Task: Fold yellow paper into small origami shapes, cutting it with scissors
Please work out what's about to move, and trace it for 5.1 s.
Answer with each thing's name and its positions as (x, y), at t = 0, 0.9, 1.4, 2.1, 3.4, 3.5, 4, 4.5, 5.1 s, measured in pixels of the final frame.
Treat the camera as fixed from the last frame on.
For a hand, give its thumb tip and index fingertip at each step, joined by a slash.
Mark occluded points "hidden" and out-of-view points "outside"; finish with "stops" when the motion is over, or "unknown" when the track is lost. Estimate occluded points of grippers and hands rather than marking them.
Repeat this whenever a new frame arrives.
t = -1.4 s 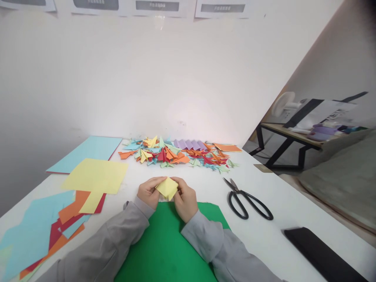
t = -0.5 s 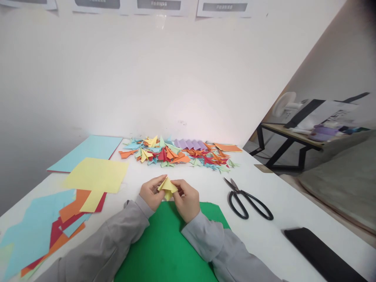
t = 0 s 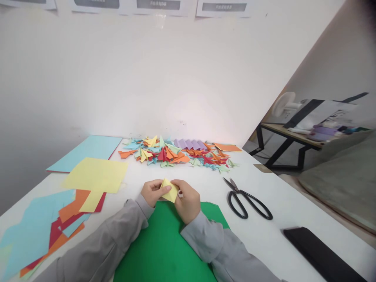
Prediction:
left hand: (171, 187)/(172, 185) (168, 186)/(166, 178) (166, 183)/(165, 181) (168, 187)/(165, 178) (171, 192)/(166, 172) (171, 193)/(166, 172) (170, 187)/(165, 172) (173, 188)/(168, 186) (170, 183)/(169, 181)
right hand: (174, 189)/(169, 184) (170, 183)/(170, 182) (169, 184)/(170, 186) (169, 184)/(169, 185) (174, 177)/(173, 177) (173, 178)/(172, 177) (173, 179)/(174, 178) (175, 178)/(174, 178) (173, 180)/(171, 178)

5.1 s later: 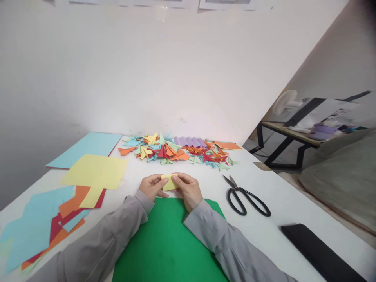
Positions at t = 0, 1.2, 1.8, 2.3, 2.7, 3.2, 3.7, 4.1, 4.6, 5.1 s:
small folded yellow paper: (169, 182) (167, 186) (167, 186) (166, 187) (166, 181) (164, 187) stops
left hand: (169, 180)/(168, 178) (169, 180)/(167, 179) (170, 181)/(168, 179) (169, 182)/(169, 181) (164, 175)/(166, 174) stops
right hand: (173, 177)/(171, 175) (172, 178)/(170, 176) (172, 178)/(170, 178) (170, 180)/(170, 180) (170, 180)/(171, 177) (166, 184)/(166, 180) (165, 185)/(167, 179) (166, 183)/(167, 180) (166, 183)/(167, 181) (164, 186)/(166, 180)

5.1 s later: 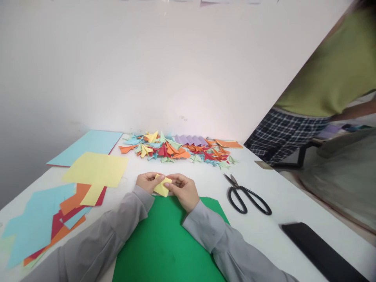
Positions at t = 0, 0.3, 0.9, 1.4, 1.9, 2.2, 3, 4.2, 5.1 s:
small folded yellow paper: (162, 186) (163, 188) (162, 189) (167, 177) (166, 180) stops
left hand: (165, 175)/(163, 176) (166, 175)/(164, 177) (165, 173)/(164, 178) (162, 169)/(170, 174) (164, 170)/(168, 175) (164, 170)/(168, 179) (173, 184)/(171, 184) (168, 178)/(166, 179) (170, 180)/(169, 181)
right hand: (165, 184)/(166, 178) (167, 180)/(169, 182) (165, 182)/(166, 184) (173, 174)/(172, 176) (170, 177)/(171, 178) stops

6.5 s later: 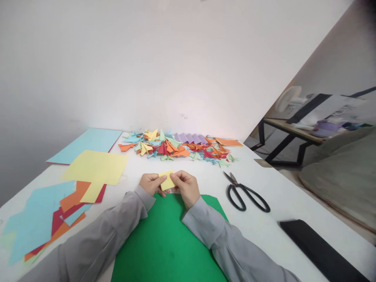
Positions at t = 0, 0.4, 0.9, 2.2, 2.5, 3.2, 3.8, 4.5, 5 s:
small folded yellow paper: (167, 180) (166, 182) (169, 188) (167, 188) (167, 188) (167, 189) (166, 188) (167, 184) (168, 182)
left hand: (169, 176)/(169, 183) (165, 172)/(167, 180) (171, 180)/(172, 181) (167, 177)/(165, 178) (168, 177)/(165, 178) (171, 180)/(167, 181) (170, 177)/(164, 179) (164, 170)/(164, 175) (167, 173)/(164, 176)
right hand: (171, 174)/(172, 179) (169, 175)/(171, 179) (171, 174)/(173, 179) (167, 178)/(170, 184) (169, 176)/(171, 185) (171, 174)/(176, 188) (170, 174)/(174, 184) (172, 172)/(176, 182) (172, 172)/(173, 176)

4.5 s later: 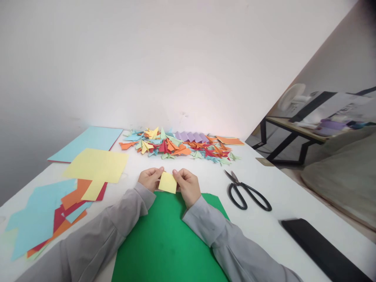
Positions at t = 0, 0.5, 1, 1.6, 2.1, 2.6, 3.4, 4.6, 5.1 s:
small folded yellow paper: (167, 183) (169, 180) (168, 181) (167, 182) (168, 176) (165, 171) (167, 173) (166, 181) (168, 185)
left hand: (165, 168)/(164, 174) (167, 172)/(164, 174) (171, 179)/(166, 177) (166, 173)/(166, 175) (162, 166)/(164, 167) (163, 169)/(161, 166) (168, 175)/(165, 169) (166, 172)/(167, 175) (170, 176)/(168, 180)
right hand: (173, 170)/(177, 180) (173, 170)/(173, 175) (172, 172)/(172, 175) (170, 173)/(171, 177) (174, 170)/(173, 171) (172, 173)/(171, 169) (171, 172)/(171, 176) (169, 173)/(171, 182) (171, 172)/(178, 186)

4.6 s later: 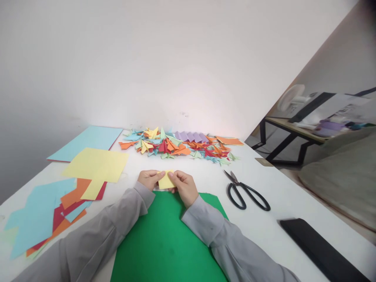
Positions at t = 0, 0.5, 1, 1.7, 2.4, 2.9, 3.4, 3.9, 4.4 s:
small folded yellow paper: (166, 180) (168, 185) (164, 177) (167, 168) (167, 169) (165, 170) (166, 176) (164, 181) (164, 181)
left hand: (166, 172)/(166, 175) (170, 176)/(168, 180) (163, 169)/(163, 171) (170, 175)/(167, 178) (171, 179)/(166, 182) (173, 181)/(170, 182) (166, 172)/(165, 173) stops
right hand: (169, 173)/(171, 182) (171, 172)/(178, 186) (166, 174)/(172, 189) (169, 172)/(173, 183) (167, 174)/(173, 181) (173, 169)/(174, 183) (172, 170)/(174, 178) (166, 176)/(170, 178) (167, 176)/(169, 179)

